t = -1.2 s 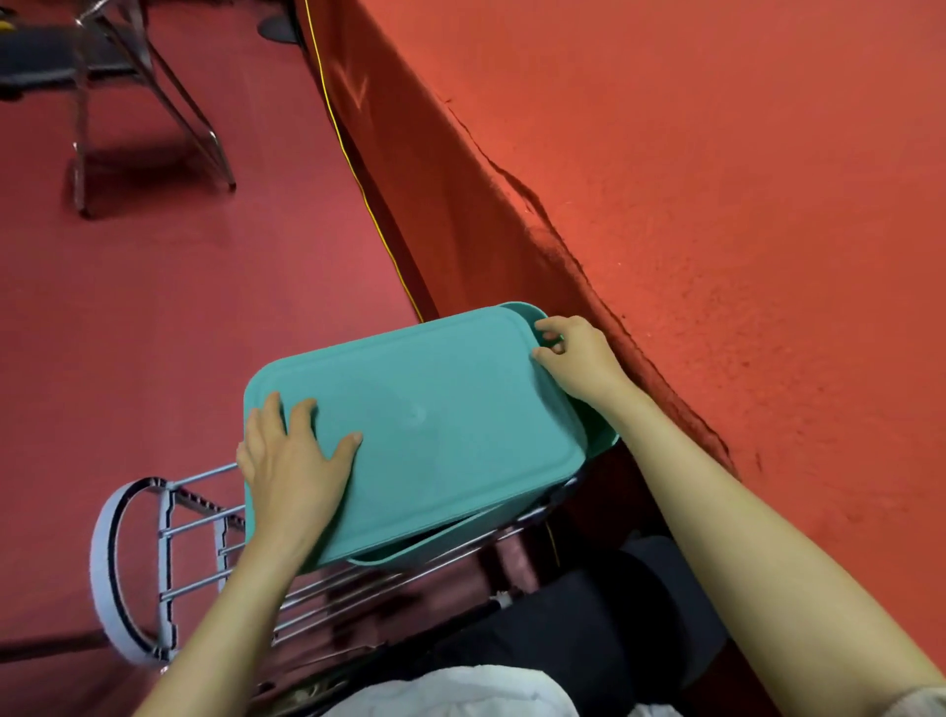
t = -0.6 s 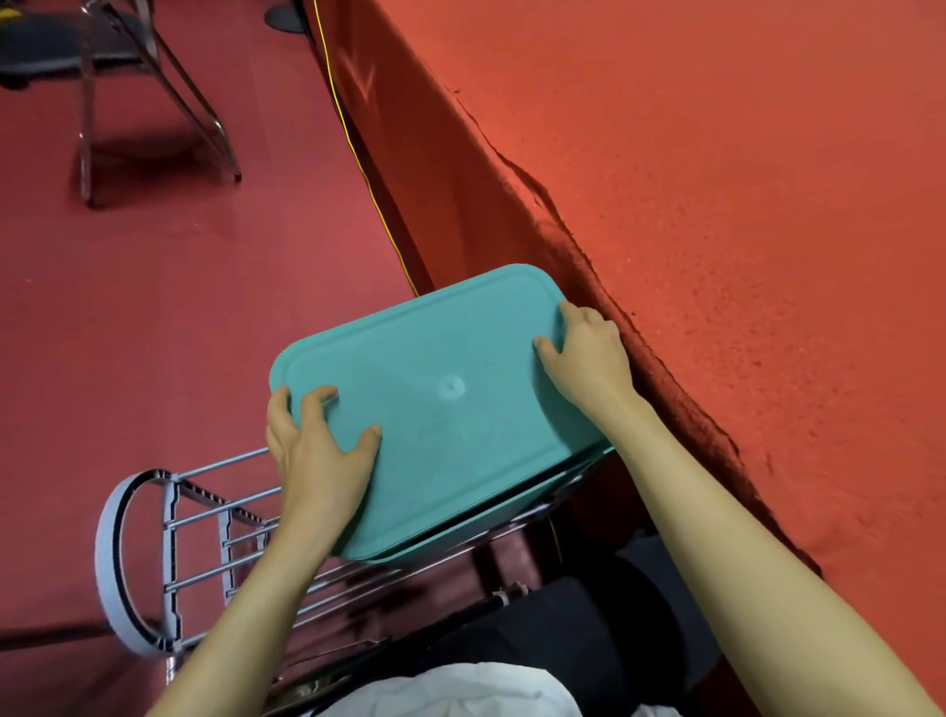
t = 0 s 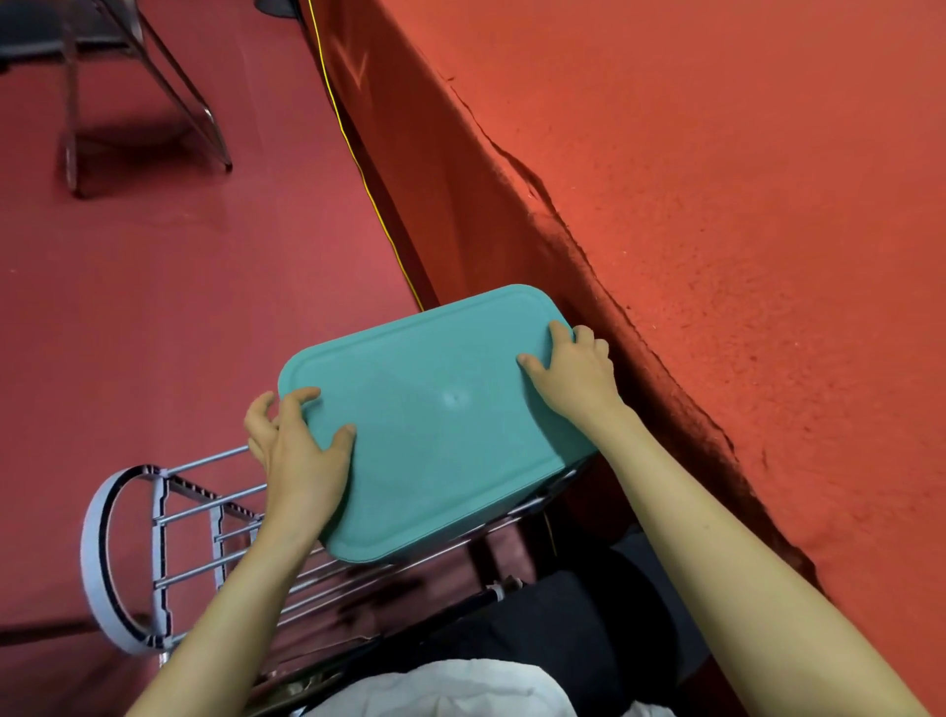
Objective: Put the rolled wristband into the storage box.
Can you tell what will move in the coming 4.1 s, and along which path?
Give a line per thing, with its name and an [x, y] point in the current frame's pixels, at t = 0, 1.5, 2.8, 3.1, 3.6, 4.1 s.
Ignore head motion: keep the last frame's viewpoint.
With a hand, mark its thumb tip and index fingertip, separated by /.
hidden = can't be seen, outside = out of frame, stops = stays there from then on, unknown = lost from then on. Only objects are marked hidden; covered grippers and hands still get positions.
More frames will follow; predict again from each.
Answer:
left hand: [345, 427]/[318, 393] [310, 375]/[282, 351] [323, 342]/[303, 353] [327, 346]/[295, 359] [397, 391]/[387, 377] [456, 426]/[447, 391]
right hand: [523, 352]/[554, 329] [483, 342]/[510, 301] [499, 281]/[514, 281] [497, 283]/[513, 287] [485, 338]/[481, 312] [530, 445]/[524, 416]

